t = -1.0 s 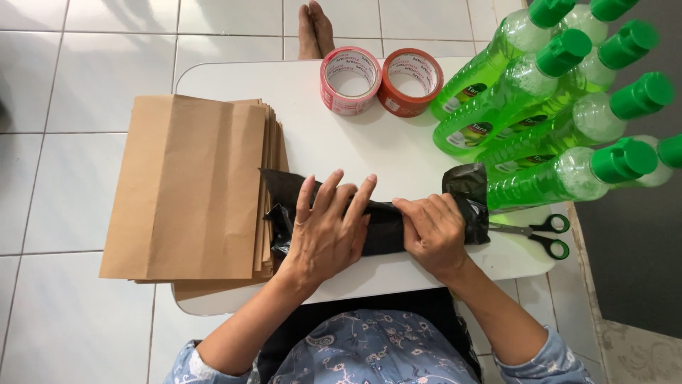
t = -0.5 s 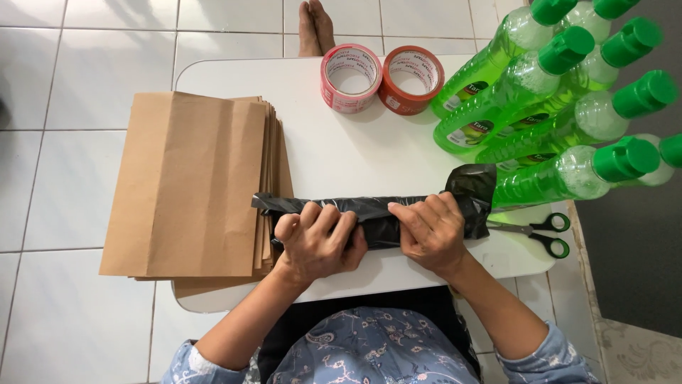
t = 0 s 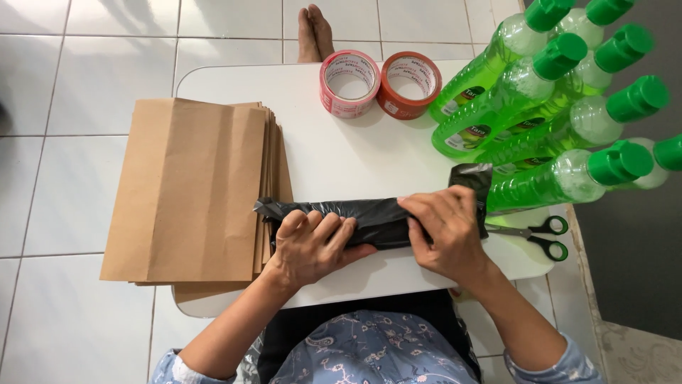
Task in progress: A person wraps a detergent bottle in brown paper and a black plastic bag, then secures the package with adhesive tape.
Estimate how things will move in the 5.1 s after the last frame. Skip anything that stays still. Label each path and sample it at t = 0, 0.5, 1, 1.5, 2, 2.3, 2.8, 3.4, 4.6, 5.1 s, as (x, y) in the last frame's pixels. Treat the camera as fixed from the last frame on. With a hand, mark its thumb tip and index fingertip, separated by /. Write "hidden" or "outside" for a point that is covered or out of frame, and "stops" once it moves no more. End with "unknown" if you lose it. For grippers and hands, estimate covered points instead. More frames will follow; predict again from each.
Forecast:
left hand: (373, 240)/(347, 220) (377, 240)/(345, 219) (374, 240)/(342, 219) (372, 237)/(341, 215) (371, 237)/(337, 216) (370, 238)/(337, 215) (368, 243)/(338, 215) (300, 213)/(305, 188) (282, 217)/(294, 211) (259, 222)/(280, 223)
right hand: (407, 214)/(398, 197) (425, 204)/(419, 204) (447, 200)/(426, 189) (454, 184)/(454, 198) (455, 201)/(449, 205) (406, 215)/(395, 187) (399, 211)/(386, 211) (401, 211)/(387, 213) (386, 219)/(388, 224) (383, 225)/(385, 226)

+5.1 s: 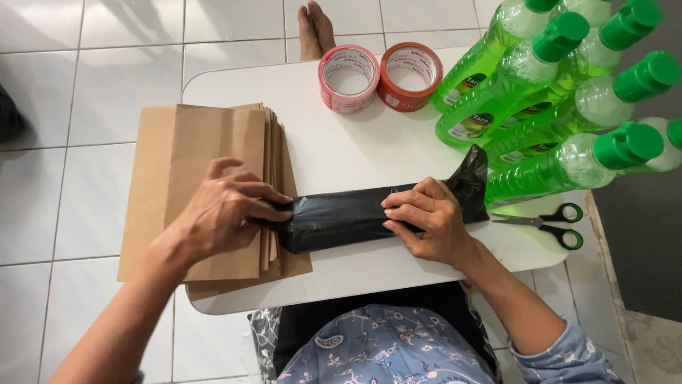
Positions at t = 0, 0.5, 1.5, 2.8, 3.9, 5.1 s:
bottle wrapped in black plastic bag: (378, 214) (373, 216) (372, 213) (371, 199) (363, 184) (368, 180)
left hand: (260, 221)/(281, 220) (369, 249)/(378, 197) (365, 237)/(376, 205) (365, 234)/(371, 195) (341, 222)/(358, 196) (362, 218)/(351, 198)
right hand: (383, 217)/(386, 218) (380, 218)/(383, 222) (431, 179)/(419, 183) (430, 201)/(425, 178) (422, 169)/(415, 145) (475, 276)/(505, 265)

